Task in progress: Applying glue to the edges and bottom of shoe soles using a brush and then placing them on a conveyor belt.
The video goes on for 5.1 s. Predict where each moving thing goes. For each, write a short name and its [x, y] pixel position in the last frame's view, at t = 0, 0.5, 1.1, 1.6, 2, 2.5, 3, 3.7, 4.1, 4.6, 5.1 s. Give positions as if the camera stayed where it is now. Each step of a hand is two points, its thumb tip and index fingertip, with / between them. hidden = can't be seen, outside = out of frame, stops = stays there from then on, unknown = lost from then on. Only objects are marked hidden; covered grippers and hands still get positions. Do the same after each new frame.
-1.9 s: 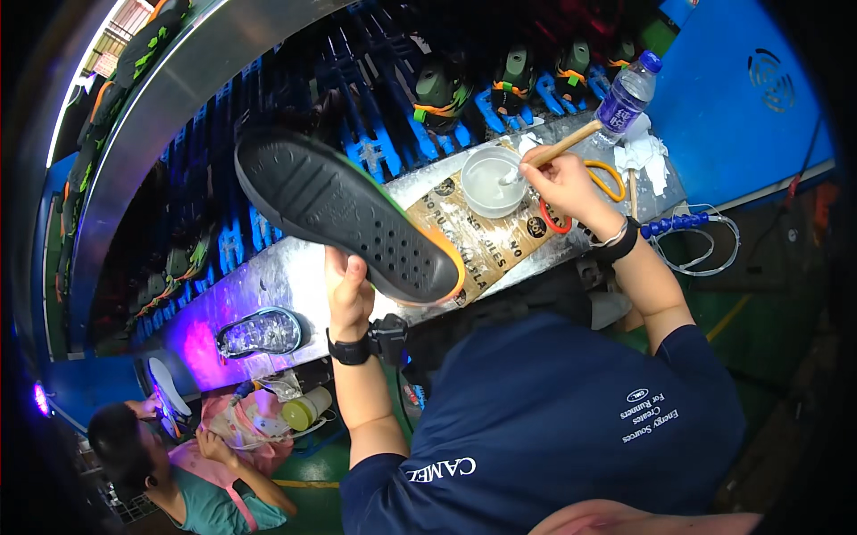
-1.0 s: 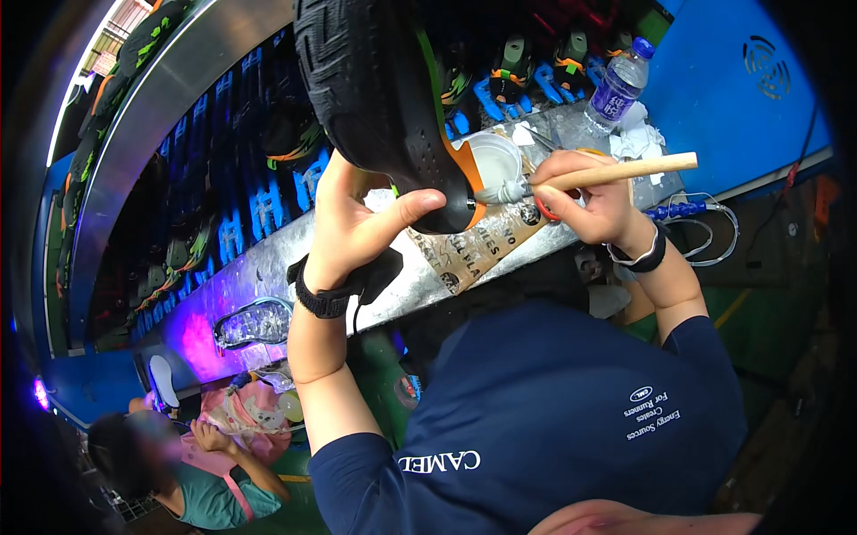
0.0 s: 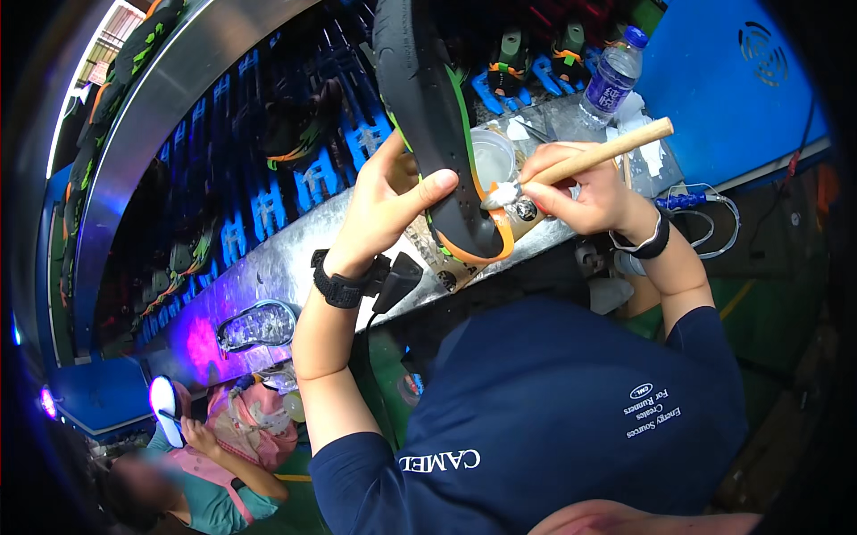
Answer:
wooden-handled glue brush: [578, 163] [604, 90] [599, 185] [716, 205] [739, 248] [704, 212] [699, 203] [552, 143] [543, 134] [570, 167] [580, 186]
black sole with orange heel: [435, 127] [462, 143] [466, 139] [581, 45] hidden hidden hidden hidden hidden hidden hidden
black sole with orange heel: hidden hidden hidden [157, 3] [157, 3] [159, 12] hidden [336, 209] [335, 225] [387, 112] [403, 102]
left hand: [456, 178]/[444, 125] [480, 207]/[466, 141] [480, 198]/[464, 130] [462, 40]/[490, 42] unknown
right hand: [534, 192]/[529, 184] [551, 106]/[547, 96] [543, 191]/[542, 189] [709, 208]/[703, 194] [734, 241]/[728, 234] [701, 209]/[695, 202] [692, 201]/[687, 191] [519, 159]/[520, 159] [512, 154]/[514, 154] [527, 190]/[522, 183] [534, 201]/[532, 196]

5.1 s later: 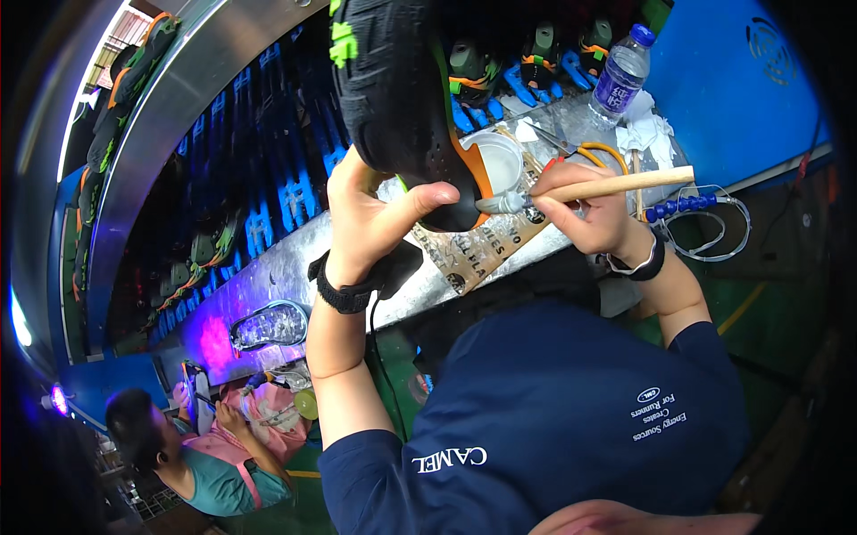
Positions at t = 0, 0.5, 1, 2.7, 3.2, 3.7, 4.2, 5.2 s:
wooden-handled glue brush: [587, 189] [591, 181] [592, 176] [741, 246] [733, 217] [700, 221] [691, 204] [539, 142]
black sole with orange heel: [408, 107] [417, 119] [457, 135] hidden hidden hidden hidden hidden
black sole with orange heel: hidden hidden hidden outside outside [167, 13] outside [387, 275]
left hand: [455, 196]/[427, 146] [460, 188]/[423, 121] [474, 164]/[451, 116] unknown
right hand: [541, 205]/[539, 199] [549, 200]/[545, 190] [541, 198]/[539, 191] [733, 244]/[729, 232] [694, 202]/[689, 194] [692, 216]/[685, 208] [680, 200]/[675, 193] [518, 160]/[520, 159]

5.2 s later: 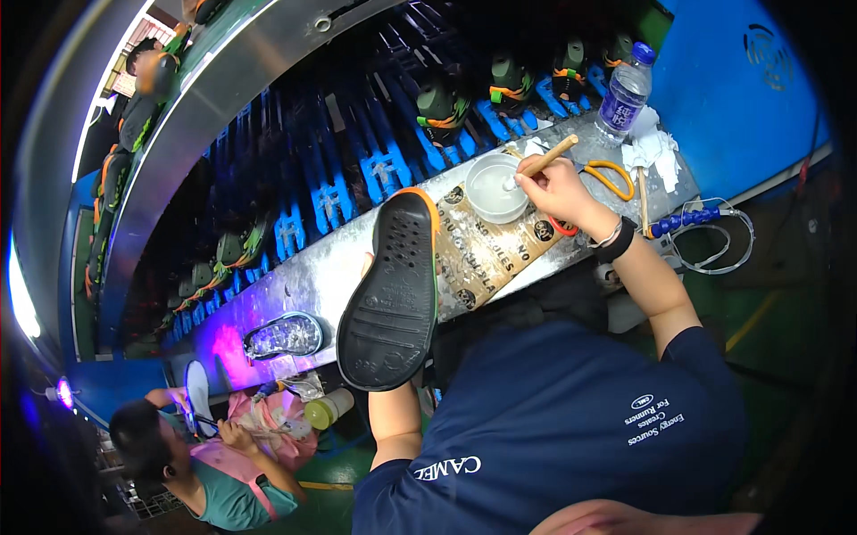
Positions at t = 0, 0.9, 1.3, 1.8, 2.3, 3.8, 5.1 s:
wooden-handled glue brush: [541, 162] [553, 178] [560, 213] [578, 186] [576, 248] [680, 206] [690, 216]
black sole with orange heel: [392, 292] [435, 302] [443, 296] [454, 298] [455, 279] outside hidden
black sole with orange heel: hidden hidden hidden hidden hidden [163, 27] [123, 48]
left hand: [364, 253]/[413, 246] [421, 225]/[470, 229] [425, 234]/[464, 241] [440, 231]/[462, 222] [447, 215]/[459, 198] outside unknown
right hand: [520, 180]/[522, 178] [515, 195]/[511, 189] [524, 234]/[519, 226] [529, 208]/[528, 200] [534, 268]/[530, 263] [661, 206]/[654, 203] [678, 215]/[673, 208]

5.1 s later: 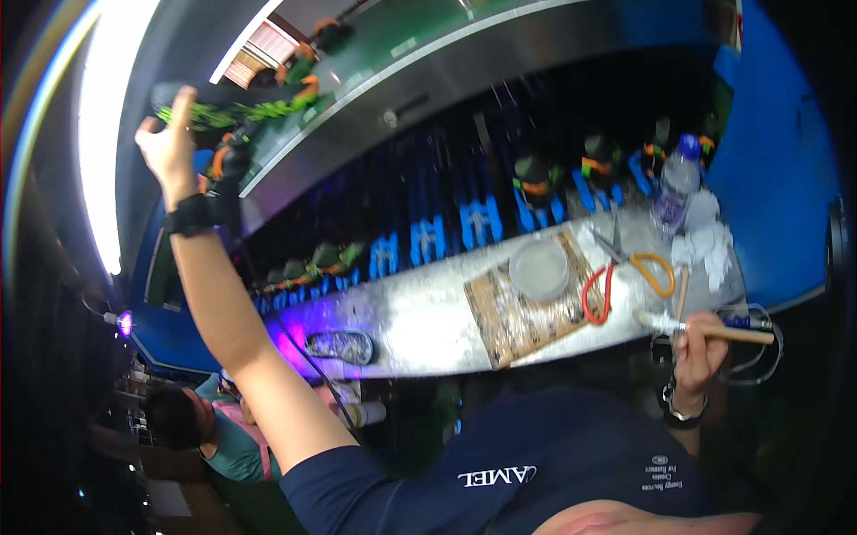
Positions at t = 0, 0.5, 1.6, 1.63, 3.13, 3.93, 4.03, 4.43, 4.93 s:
wooden-handled glue brush: [706, 329] [647, 304] [577, 293] [576, 294] [583, 279] [583, 312] [588, 331] [729, 374] [724, 338]
black sole with orange heel: [234, 104] [243, 159] [438, 244] [437, 245] [483, 252] [492, 257] [493, 249] outside outside
left hand: [201, 90]/[164, 120] [230, 168]/[247, 142] [455, 315]/[450, 273] [456, 315]/[452, 272] [481, 300]/[488, 263] [487, 305]/[497, 267] [486, 294]/[495, 261] outside [317, 76]/[293, 71]
right hand: [693, 327]/[691, 318] [617, 306]/[617, 298] [539, 306]/[537, 300] [539, 304]/[537, 298] [540, 289]/[540, 284] [542, 301]/[539, 300] [549, 328]/[547, 325] [718, 368]/[720, 355] [711, 332]/[711, 322]

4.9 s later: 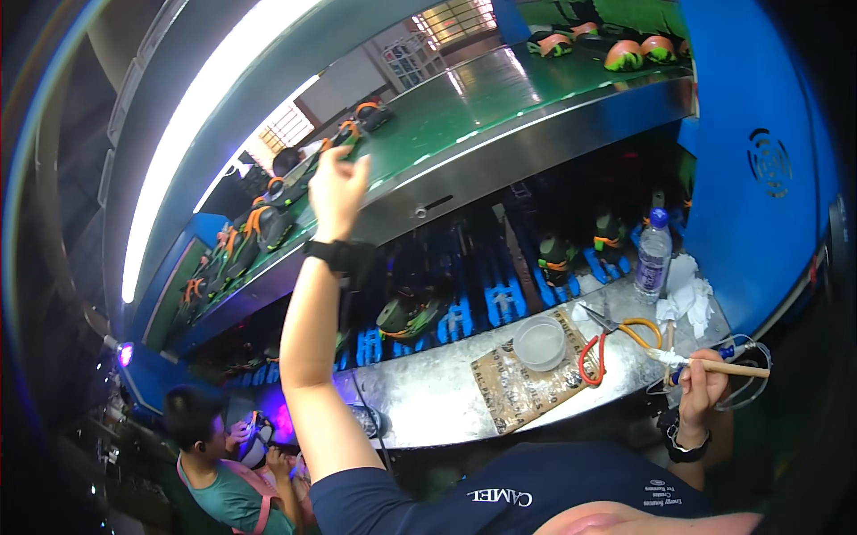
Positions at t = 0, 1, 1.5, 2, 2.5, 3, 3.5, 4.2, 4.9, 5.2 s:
wooden-handled glue brush: [710, 364] [671, 349] [600, 319] [580, 316] [581, 350] [584, 354] [595, 333] [593, 311] [611, 345] [696, 361]
black sole with orange heel: [272, 225] [234, 230] [359, 338] [432, 337] [462, 299] [470, 288] [489, 301] [516, 322] [517, 321] [512, 275]
left hand: [368, 160]/[346, 152] [232, 224]/[203, 218] [308, 352]/[349, 319] [422, 369]/[427, 330] [474, 349]/[459, 296] [490, 348]/[465, 286] [499, 342]/[477, 284] [509, 341]/[502, 303] [513, 331]/[506, 304] [488, 217]/[528, 226]
right hand: [697, 362]/[695, 355] [658, 349]/[656, 341] [574, 332]/[574, 330] [563, 334]/[566, 330] [551, 370]/[548, 365] [553, 363]/[551, 361] [562, 343]/[560, 339] [557, 324]/[556, 321] [576, 348]/[575, 345] [677, 364]/[679, 354]

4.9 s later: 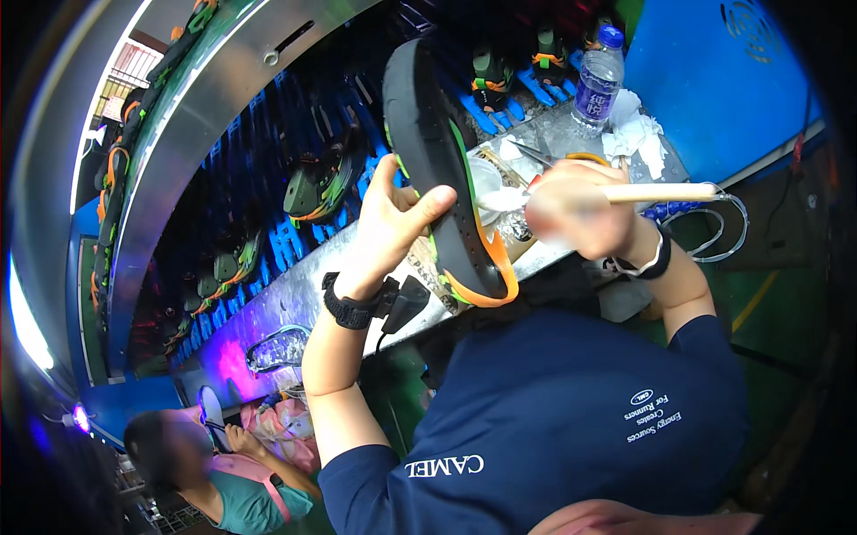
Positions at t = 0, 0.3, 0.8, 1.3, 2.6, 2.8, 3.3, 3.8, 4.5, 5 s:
wooden-handled glue brush: [600, 194] [693, 215] [697, 209] [700, 189] [698, 206] [679, 194] [558, 156] [521, 154] [517, 171] [538, 207]
black sole with orange heel: [442, 174] [423, 112] outside outside outside outside hidden hidden hidden hidden
black sole with orange heel: hidden hidden hidden outside outside [215, 78] [388, 280] [408, 307] [435, 315] [444, 316]
left hand: [449, 191]/[425, 154] [376, 18]/[444, 32] outside outside outside [202, 56]/[243, 31] [359, 257]/[399, 232] [389, 272]/[419, 257] [414, 252]/[450, 246] [414, 262]/[450, 259]
right hand: [550, 201]/[548, 198] [671, 216]/[671, 204] [682, 202]/[679, 195] [693, 183]/[688, 177] [686, 201]/[682, 193] [665, 193]/[661, 183] [527, 174]/[526, 170] [503, 176]/[505, 173] [486, 200]/[478, 194] [507, 234]/[503, 228]

